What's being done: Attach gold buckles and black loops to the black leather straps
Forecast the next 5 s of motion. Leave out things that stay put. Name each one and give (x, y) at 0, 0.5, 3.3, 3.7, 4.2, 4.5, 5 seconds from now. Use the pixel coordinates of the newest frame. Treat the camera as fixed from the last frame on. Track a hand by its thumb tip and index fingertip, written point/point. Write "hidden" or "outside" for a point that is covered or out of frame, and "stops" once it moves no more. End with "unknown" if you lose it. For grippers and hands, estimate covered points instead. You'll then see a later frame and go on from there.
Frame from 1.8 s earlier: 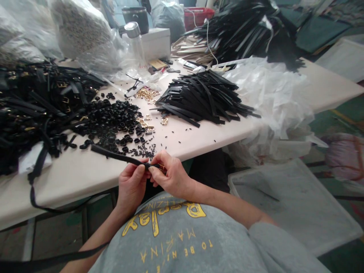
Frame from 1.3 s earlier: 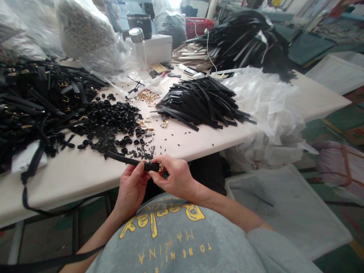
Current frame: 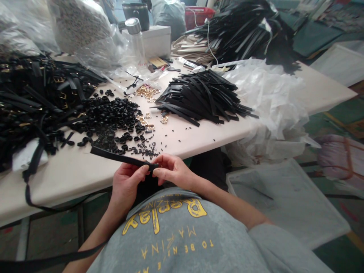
black leather strap: hidden hidden hidden hidden (146, 149) (144, 157) (158, 152)
left hand: (147, 166)/(143, 164) (151, 173)/(147, 160) unknown
right hand: (152, 172)/(153, 168) (154, 173)/(158, 178) (195, 124)/(195, 120) (195, 122)/(195, 124) (170, 151)/(170, 155) (166, 158)/(169, 162) (175, 152)/(174, 148)

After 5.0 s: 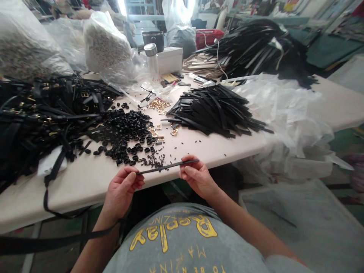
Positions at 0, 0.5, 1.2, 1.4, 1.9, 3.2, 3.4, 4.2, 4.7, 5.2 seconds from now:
black leather strap: (168, 166) (183, 169) (162, 179) (163, 180) (169, 181) (161, 184) (157, 181) (155, 181) (155, 183) (157, 186)
left hand: (136, 173)/(136, 172) (163, 186)/(164, 178) (148, 174)/(147, 172) (148, 175)/(150, 170) (157, 180)/(160, 182) (147, 176)/(148, 166) (147, 176)/(148, 165) (139, 176)/(139, 163) (134, 177)/(134, 165) (138, 182)/(139, 167)
right hand: (185, 168)/(184, 162) (176, 160)/(172, 166) (159, 184)/(160, 178) (162, 182)/(162, 181) (165, 181)/(165, 182) (170, 174)/(162, 171) (162, 185)/(158, 174) (160, 192)/(159, 177) stops

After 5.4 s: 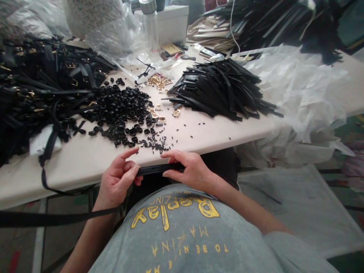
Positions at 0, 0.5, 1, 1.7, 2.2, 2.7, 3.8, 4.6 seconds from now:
black leather strap: (158, 168) (159, 167) (161, 172) (158, 176) (159, 174) (159, 179) (160, 168) (163, 164)
left hand: (137, 166)/(137, 149) (143, 171)/(143, 167) (145, 177)/(146, 182) (147, 178)/(149, 181) (146, 178)/(148, 181) (146, 179)/(149, 182) (155, 168)/(155, 171) (156, 155)/(154, 162)
right hand: (163, 174)/(161, 157) (167, 168)/(172, 168) (178, 162)/(179, 166) (166, 175)/(170, 174) (165, 181)/(164, 167) (166, 169)/(168, 171) (163, 169)/(162, 169) (166, 164)/(169, 167)

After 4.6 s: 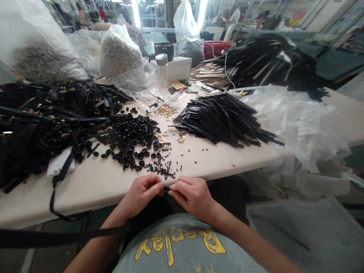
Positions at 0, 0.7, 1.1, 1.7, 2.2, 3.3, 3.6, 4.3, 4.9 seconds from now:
black leather strap: (167, 190) (182, 181) (185, 175) (179, 181) (174, 187) (176, 186) (172, 190) (178, 176) (185, 176)
small black loop: hidden (146, 151) (157, 161) (169, 178) (169, 186) (165, 186) (171, 189) hidden hidden
left hand: (161, 181)/(158, 188) (148, 152)/(145, 153) (158, 159)/(155, 162) (170, 178)/(166, 176) (170, 188)/(166, 187) (166, 187)/(164, 183) (171, 193)/(170, 189) (166, 150)/(164, 152) (167, 135)/(167, 135)
right hand: (170, 191)/(174, 194) (178, 181)/(179, 183) (177, 173)/(179, 175) (176, 183)/(178, 185) (173, 190)/(176, 194) (176, 190)/(175, 188) (174, 192)/(175, 196) (182, 184)/(181, 187) (185, 181)/(184, 184)

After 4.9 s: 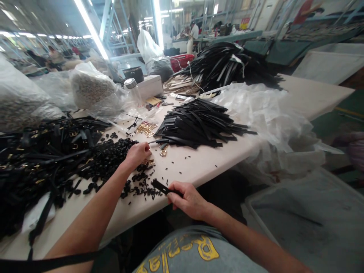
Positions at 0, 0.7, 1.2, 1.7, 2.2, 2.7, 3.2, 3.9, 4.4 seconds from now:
black leather strap: (169, 191) (165, 176) (172, 182) (167, 181) (160, 195) (165, 191) (168, 194) (166, 199) (164, 202)
gold buckle: (150, 152) (159, 184) (159, 188) (154, 194) (149, 193) (159, 193) (158, 196) (159, 204) (157, 208)
left hand: (149, 152)/(149, 152) (159, 186)/(158, 178) (159, 191)/(157, 178) (152, 195)/(153, 189) (148, 188)/(149, 184) (152, 193)/(153, 186) (156, 196)/(157, 189) (156, 207)/(156, 198) (156, 213)/(155, 203)
right hand: (169, 197)/(169, 200) (158, 183)/(160, 184) (165, 181)/(160, 187) (167, 182)/(167, 187) (161, 198)/(160, 196) (161, 193)/(161, 195) (161, 196)/(159, 198) (164, 202)/(161, 203) (161, 204)/(162, 205)

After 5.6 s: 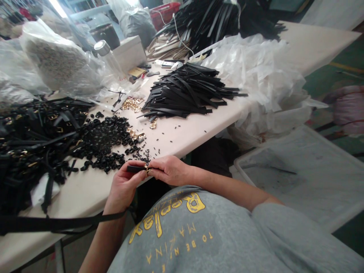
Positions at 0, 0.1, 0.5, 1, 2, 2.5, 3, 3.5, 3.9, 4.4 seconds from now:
left hand: (147, 172)/(142, 166) (146, 174)/(142, 168) (146, 177)/(144, 170) (148, 175)/(143, 172) (143, 169)/(142, 166) (133, 168)/(131, 169) (140, 171)/(137, 170) (143, 173)/(140, 172) (147, 171)/(141, 170) (144, 172)/(144, 161)

